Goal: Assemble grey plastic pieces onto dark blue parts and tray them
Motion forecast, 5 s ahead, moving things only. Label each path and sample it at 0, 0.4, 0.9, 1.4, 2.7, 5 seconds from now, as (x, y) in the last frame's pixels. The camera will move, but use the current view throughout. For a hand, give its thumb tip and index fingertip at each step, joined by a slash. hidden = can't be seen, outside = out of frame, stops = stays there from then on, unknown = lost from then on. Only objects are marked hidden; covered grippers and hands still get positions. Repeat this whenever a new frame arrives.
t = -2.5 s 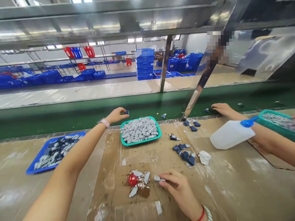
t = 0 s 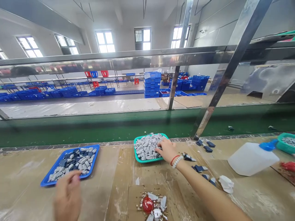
grey plastic piece: hidden hidden (182, 187) (184, 195) (167, 213) hidden
dark blue plastic part: hidden (146, 132) (139, 134) (128, 132) outside hidden
right hand: (156, 148)/(158, 148) (161, 142)/(159, 143) (183, 186)/(180, 188) (189, 196)/(184, 195) outside/(170, 219) (167, 151)/(164, 152)

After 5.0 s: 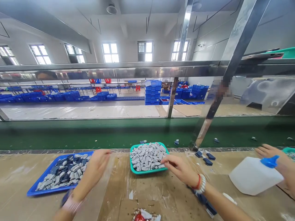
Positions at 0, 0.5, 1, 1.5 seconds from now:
grey plastic piece: hidden (186, 208) outside outside
dark blue plastic part: (143, 142) (141, 139) (84, 218) outside
left hand: (106, 156)/(106, 150) (137, 135)/(136, 134) (84, 220)/(89, 212) outside
right hand: (164, 162)/(161, 164) (187, 212)/(182, 212) outside outside

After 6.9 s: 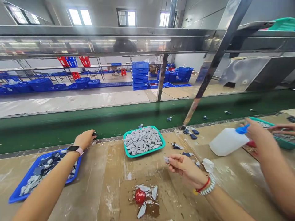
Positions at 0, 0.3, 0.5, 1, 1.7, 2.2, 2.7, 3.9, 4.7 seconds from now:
grey plastic piece: (167, 160) (165, 189) (158, 210) (155, 217) outside hidden hidden hidden hidden
dark blue plastic part: (94, 134) (80, 168) outside outside outside hidden hidden hidden hidden
grey plastic piece: hidden hidden hidden hidden hidden hidden hidden (170, 209) (164, 220)
dark blue plastic part: hidden hidden hidden hidden hidden hidden hidden (94, 133) outside
left hand: (101, 129)/(99, 126) (85, 176)/(85, 180) outside outside outside unknown
right hand: (169, 160)/(167, 160) (168, 193)/(165, 188) (162, 217)/(157, 214) outside/(156, 220) outside (149, 150)/(145, 149) (143, 149)/(141, 153) (173, 220)/(169, 210) outside/(164, 220)

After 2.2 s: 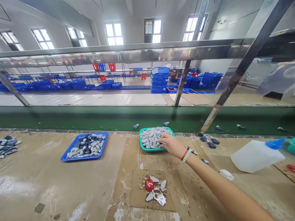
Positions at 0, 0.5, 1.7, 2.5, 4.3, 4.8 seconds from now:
grey plastic piece: hidden hidden (176, 196) (170, 199) hidden hidden
dark blue plastic part: hidden hidden (118, 123) (144, 210) hidden hidden
right hand: (163, 144)/(159, 143) (157, 142)/(155, 146) (178, 204)/(176, 197) (173, 205)/(169, 201) (153, 141)/(151, 141) (175, 182)/(170, 179)

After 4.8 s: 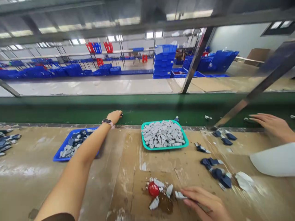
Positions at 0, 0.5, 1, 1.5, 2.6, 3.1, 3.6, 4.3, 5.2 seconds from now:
grey plastic piece: (180, 195) (165, 204) outside outside outside hidden hidden hidden hidden
dark blue plastic part: (121, 115) (97, 203) outside outside outside hidden hidden hidden hidden
grey plastic piece: hidden hidden hidden hidden hidden hidden hidden (185, 158) (169, 216)
dark blue plastic part: hidden hidden hidden hidden hidden hidden hidden (126, 115) outside
left hand: (127, 115)/(125, 111) (99, 205)/(100, 202) outside/(156, 215) outside outside outside unknown
right hand: (187, 200)/(180, 195) (171, 217)/(166, 215) outside outside outside unknown

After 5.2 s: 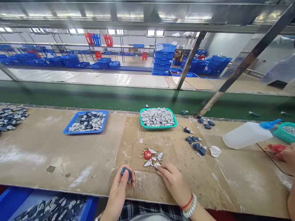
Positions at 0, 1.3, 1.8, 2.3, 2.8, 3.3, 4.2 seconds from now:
dark blue plastic part: (126, 174) (158, 165) hidden hidden hidden hidden hidden
grey plastic piece: hidden hidden hidden hidden (165, 129) (155, 156) (164, 164)
dark blue plastic part: hidden (136, 103) (136, 103) (136, 103) (125, 98) (128, 114) (141, 169)
left hand: (128, 169)/(133, 174) (165, 161)/(167, 164) unknown
right hand: (160, 170)/(156, 169) (170, 174)/(162, 173) (158, 133)/(154, 134) (147, 125)/(148, 126) (164, 130)/(162, 131) (155, 159)/(154, 161) (168, 168)/(163, 167)

